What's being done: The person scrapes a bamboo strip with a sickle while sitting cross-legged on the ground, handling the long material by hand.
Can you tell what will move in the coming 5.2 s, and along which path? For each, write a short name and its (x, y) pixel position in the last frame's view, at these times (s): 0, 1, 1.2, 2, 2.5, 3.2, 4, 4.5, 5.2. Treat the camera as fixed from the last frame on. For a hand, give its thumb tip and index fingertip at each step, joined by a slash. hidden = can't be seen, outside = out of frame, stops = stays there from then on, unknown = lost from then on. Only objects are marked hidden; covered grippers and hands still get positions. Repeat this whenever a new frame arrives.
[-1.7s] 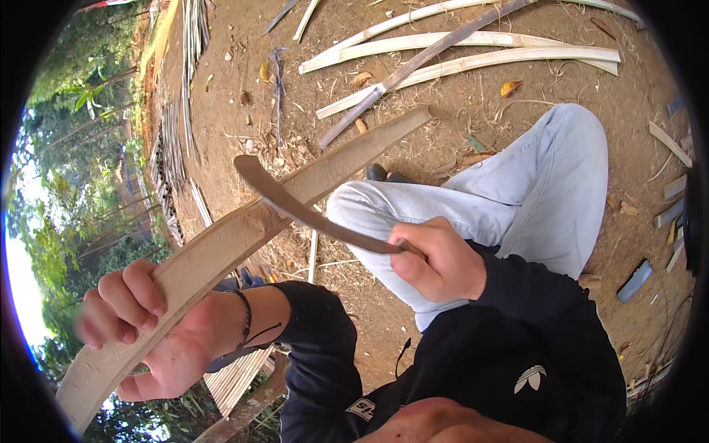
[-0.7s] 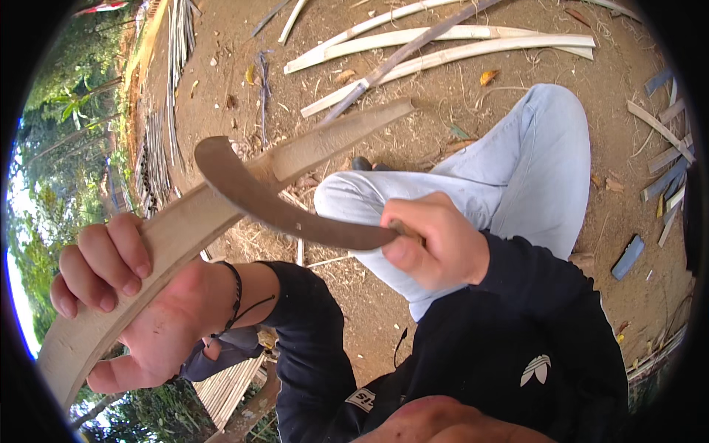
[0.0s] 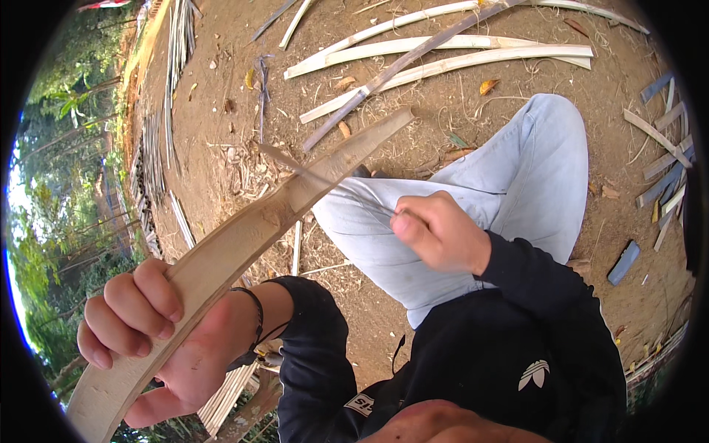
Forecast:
curved sickle with wooden handle: (377, 207) (378, 175) (384, 191) (386, 207) (381, 217) (387, 176) (394, 176) (390, 163) (399, 165)
wide split bamboo strip: (246, 236) (240, 225) (244, 229) (244, 221) (241, 226) (236, 222) (231, 218) (224, 207) (193, 198)
left hand: (139, 421)/(113, 359) (124, 396)/(117, 335) (125, 397)/(117, 333) (120, 394)/(112, 327) (122, 393)/(111, 326) (120, 391)/(110, 321) (115, 382)/(108, 310) (104, 367)/(102, 302) (86, 319)/(89, 255)
right hand: (398, 211)/(410, 222) (390, 201)/(413, 213) (392, 212)/(412, 218) (398, 219)/(411, 221) (396, 225)/(413, 224) (396, 199)/(413, 207) (403, 179)/(421, 195) (400, 164)/(416, 182) (405, 170)/(424, 181)

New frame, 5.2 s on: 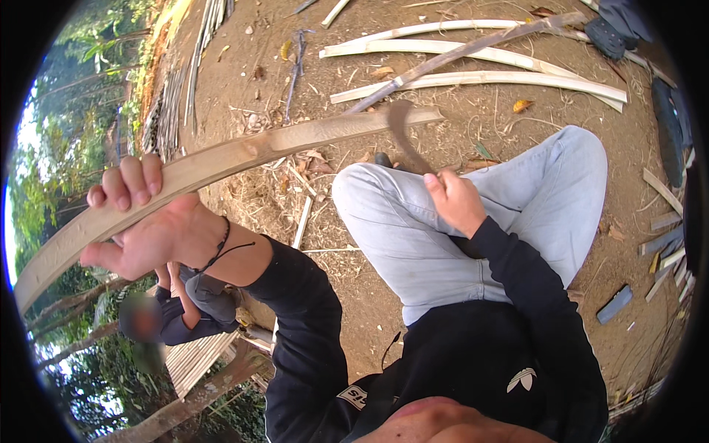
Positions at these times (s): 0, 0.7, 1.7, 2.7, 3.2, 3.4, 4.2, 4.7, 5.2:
curved sickle with wooden handle: (424, 168) (386, 245) (391, 252) (399, 252) (413, 200) (402, 212) (497, 128) (492, 147) (478, 112)
wide split bamboo strip: (222, 159) (272, 250) (297, 254) (297, 251) (302, 239) (296, 238) (190, 167) (302, 200) (327, 203)
left hand: (83, 267)/(99, 199) (178, 407)/(163, 352) (186, 379)/(193, 375) (180, 388)/(191, 382) (169, 397)/(181, 375) (167, 397)/(177, 369) (98, 273)/(102, 207) (193, 353)/(189, 338) (182, 366)/(179, 358)
right hand: (430, 174)/(444, 189) (402, 275)/(411, 270) (410, 271)/(428, 266) (419, 252)/(434, 259) (429, 213)/(442, 228) (426, 200)/(442, 218) (492, 129)/(493, 146) (499, 161)/(494, 140) (485, 122)/(499, 129)

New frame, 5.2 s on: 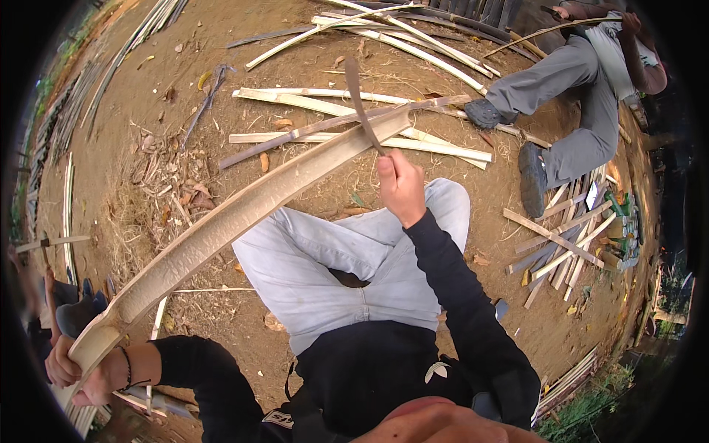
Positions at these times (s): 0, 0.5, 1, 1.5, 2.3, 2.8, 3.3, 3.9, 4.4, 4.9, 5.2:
curved sickle with wooden handle: (379, 150) (396, 119) (422, 146) (420, 144) (415, 147) (407, 152) (397, 159) (444, 152) stops
wide split bamboo strip: (222, 225) (150, 212) (75, 145) (155, 44) outside (272, 41) (212, 54) (273, 118) (301, 141) (295, 152) (310, 151)
right hand: (381, 158)/(386, 169) (392, 119)/(389, 138) (428, 139)/(414, 152) (425, 141)/(411, 153) (417, 144)/(404, 155) (398, 157)/(399, 156) (389, 159)/(401, 150) (454, 150)/(447, 144) (412, 155)/(393, 156) (401, 163)/(387, 168) (406, 163)/(395, 163)

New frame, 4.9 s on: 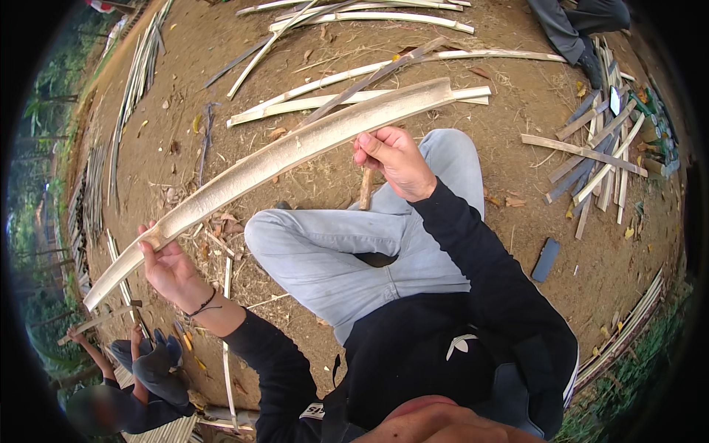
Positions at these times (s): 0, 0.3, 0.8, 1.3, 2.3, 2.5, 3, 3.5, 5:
wide split bamboo strip: (255, 169) (266, 164) (265, 165) (376, 150) (627, 155) (604, 159) stops
bamboo strip with dark outer skin: (349, 93) (349, 93) (349, 93) (349, 93) (349, 93) (349, 93) (349, 93) (349, 93) (168, 229)
left hand: (140, 245)/(141, 232) (145, 254)/(146, 240) (152, 257)/(155, 244) (228, 168)/(243, 158) (257, 186)/(268, 186) (266, 181)/(277, 182) (265, 192)/(256, 193) (267, 197)/(264, 203) (199, 202)/(205, 194)
right hand: (363, 136)/(353, 146) (366, 134)/(357, 139) (355, 154)/(359, 111) (494, 204)/(500, 182) (590, 210)/(599, 219) (592, 194)/(600, 206) (536, 128)/(548, 122) (365, 120)/(362, 116) (323, 128)/(322, 129)

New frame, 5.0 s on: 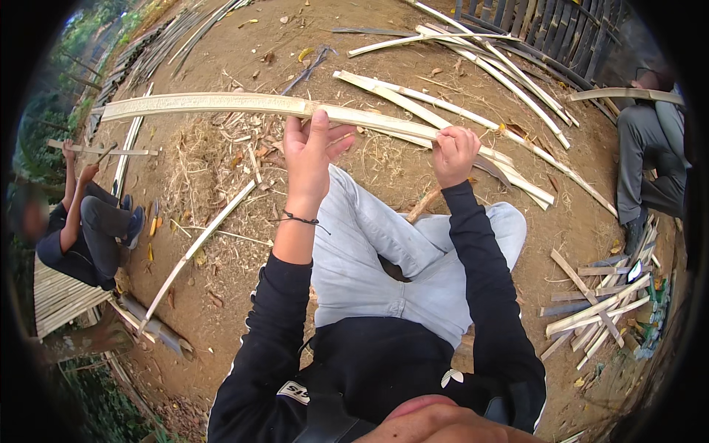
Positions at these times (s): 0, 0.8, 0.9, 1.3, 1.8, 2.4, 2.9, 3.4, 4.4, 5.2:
curved sickle with wooden handle: (436, 190) (445, 176) (451, 170) (503, 110) (481, 174) (374, 229) (365, 240) (355, 237) (376, 210) (386, 196)
bamboo strip with dark outer skin: (282, 105) (264, 67) (256, 61) (361, 17) (404, 56) (385, 97) (374, 119) (393, 114) (441, 97) (467, 96)
left hand: (321, 110)/(323, 108) (239, 71)/(243, 63) (241, 66)/(243, 57) (131, 87)/(157, 26) (121, 160)/(202, 125) (143, 204)/(215, 179) (153, 239)/(213, 207) (139, 233)/(199, 212) (136, 185)/(225, 143) (134, 168)/(219, 137)
right hand: (438, 138)/(439, 138) (429, 177)/(429, 178) (436, 172)/(435, 170) (486, 153)/(471, 136) (456, 192)/(459, 171) (403, 241)/(377, 238) (393, 233)/(370, 244) (389, 228)/(370, 238) (396, 228)/(385, 231) (404, 208)/(395, 211)

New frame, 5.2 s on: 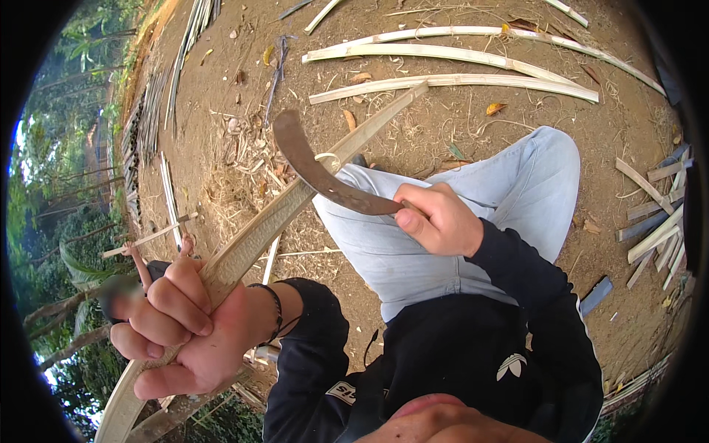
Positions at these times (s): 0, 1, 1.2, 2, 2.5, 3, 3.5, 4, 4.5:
curved sickle with wooden handle: (382, 207) (396, 144) (397, 144) (366, 176) (400, 256) (387, 239) (392, 197) (396, 169) (399, 148)
bamboo strip with dark outer skin: (233, 260) (233, 244) (231, 244) (211, 228) (281, 287) (277, 290) (275, 293) (275, 284) (263, 273)
left hand: (143, 395)/(158, 352) (139, 390)/(150, 345) (134, 380)/(149, 338) (112, 334)/(137, 306) (223, 442)/(237, 397) (207, 432)/(228, 393) (195, 417)/(223, 386) (185, 401)/(213, 372) (175, 369)/(193, 342)
right hand: (398, 226)/(403, 214) (408, 158)/(414, 175) (406, 156)/(413, 174) (384, 176)/(389, 183) (420, 243)/(417, 241) (408, 234)/(405, 232) (404, 204)/(409, 216) (400, 195)/(410, 203) (402, 168)/(417, 182)

